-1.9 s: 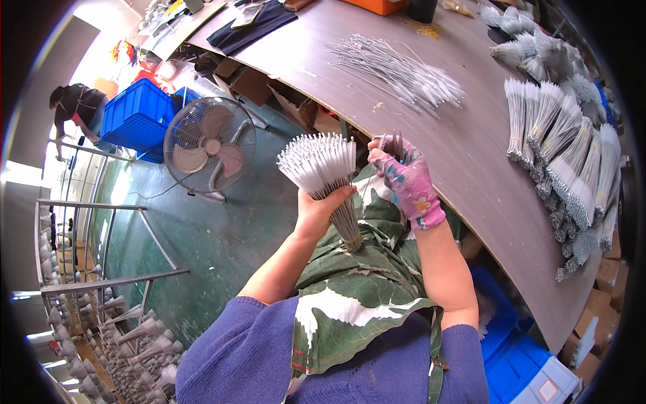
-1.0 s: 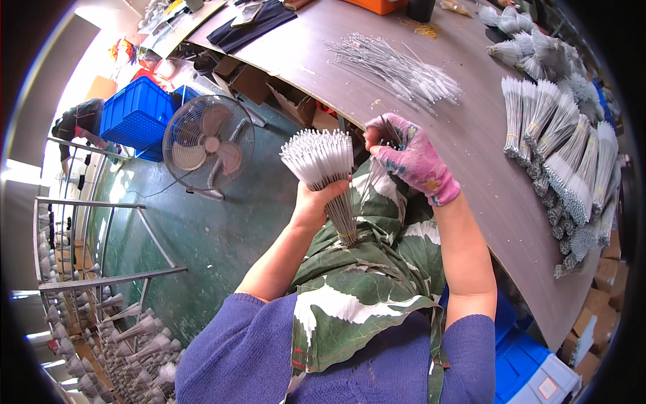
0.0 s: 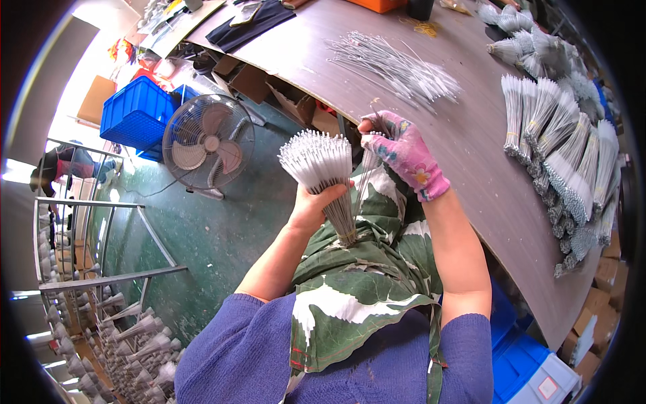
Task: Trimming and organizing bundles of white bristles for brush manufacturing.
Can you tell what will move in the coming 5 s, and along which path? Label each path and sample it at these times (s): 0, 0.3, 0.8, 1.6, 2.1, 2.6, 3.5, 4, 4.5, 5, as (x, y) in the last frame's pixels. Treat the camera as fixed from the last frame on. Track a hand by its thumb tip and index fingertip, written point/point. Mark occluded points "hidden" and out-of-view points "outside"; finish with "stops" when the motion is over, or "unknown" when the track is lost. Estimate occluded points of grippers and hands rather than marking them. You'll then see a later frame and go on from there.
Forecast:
bundle of white-bristled wire brushes: (324, 178) (329, 178) (323, 183) (320, 183) (322, 183) (320, 184) (313, 175) (283, 147) (293, 150) (299, 151)
small dark thread snips: (382, 125) (370, 124) (364, 125) hidden hidden hidden hidden (316, 81) (332, 92) (345, 95)
left hand: (342, 188)/(338, 168) (344, 192)/(345, 170) (343, 193)/(338, 174) (340, 197)/(336, 180) (342, 200)/(337, 176) (340, 201)/(339, 181) (328, 191)/(330, 171) (304, 157)/(302, 143) (320, 153)/(312, 137) (323, 154)/(314, 140)
right hand: (366, 139)/(361, 127) (354, 134)/(352, 127) (349, 134)/(346, 126) (373, 171)/(361, 182) (353, 184)/(352, 186) (352, 182)/(345, 186) (383, 150)/(372, 154) (311, 97)/(301, 93) (313, 115)/(308, 100) (328, 109)/(319, 100)

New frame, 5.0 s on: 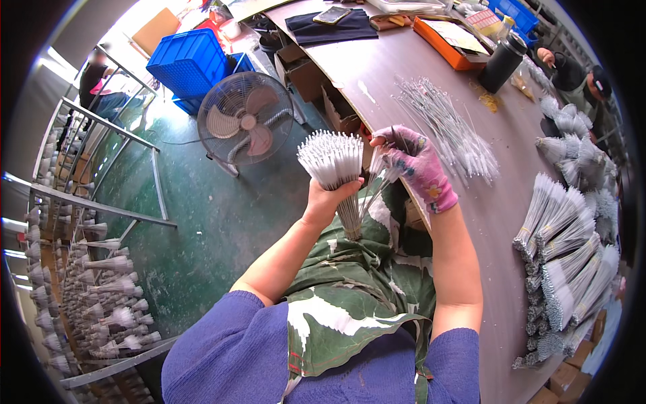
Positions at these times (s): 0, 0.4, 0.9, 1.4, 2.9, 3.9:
small dark thread snips: (401, 143) (400, 139) hidden hidden (383, 146) (393, 147)
right hand: (381, 149)/(376, 137) (377, 150)/(376, 136) (382, 123)/(373, 128) (380, 177)/(370, 185) (370, 153)/(367, 138) (369, 159)/(370, 147)

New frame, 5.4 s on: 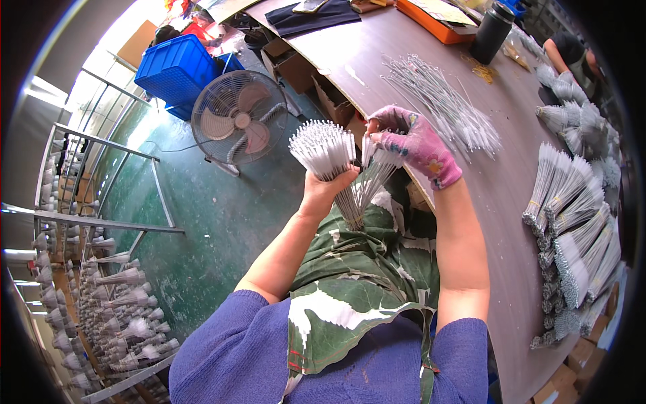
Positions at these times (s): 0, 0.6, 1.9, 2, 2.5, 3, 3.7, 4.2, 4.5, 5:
small dark thread snips: (392, 125) (375, 115) hidden hidden hidden hidden (383, 123) (368, 132) (377, 128) (382, 132)
right hand: (376, 138)/(371, 128) (355, 130)/(356, 125) (373, 165)/(358, 181) (369, 164)/(356, 179) (364, 164)/(358, 175) (400, 136)/(390, 131) (380, 133)/(363, 121) (353, 137)/(358, 129) (372, 135)/(360, 115) (369, 151)/(377, 142)

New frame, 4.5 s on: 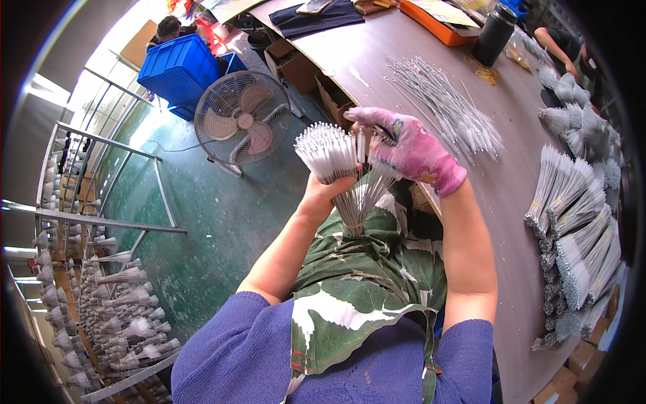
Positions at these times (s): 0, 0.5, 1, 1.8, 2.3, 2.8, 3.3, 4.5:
small dark thread snips: (381, 129) (386, 133) (383, 133) (388, 126) (384, 128) (382, 134) (370, 128) (351, 132)
right hand: (375, 137)/(364, 116) (373, 152)/(381, 143) (373, 148)/(362, 133) (377, 141)/(363, 129) (364, 142)/(363, 128) (372, 151)/(362, 133) (360, 156)/(361, 136) (338, 148)/(340, 124)

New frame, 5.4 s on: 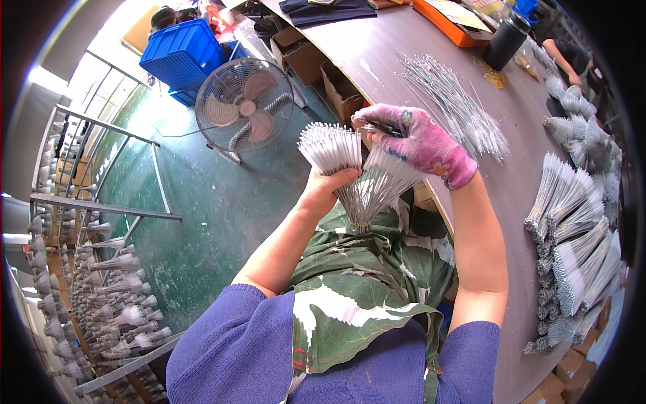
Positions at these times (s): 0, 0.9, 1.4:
left hand: (355, 174)/(353, 156) (357, 174)/(353, 160) (368, 179)/(363, 166)
right hand: (370, 137)/(358, 121) (375, 141)/(375, 132) (379, 138)/(376, 125)

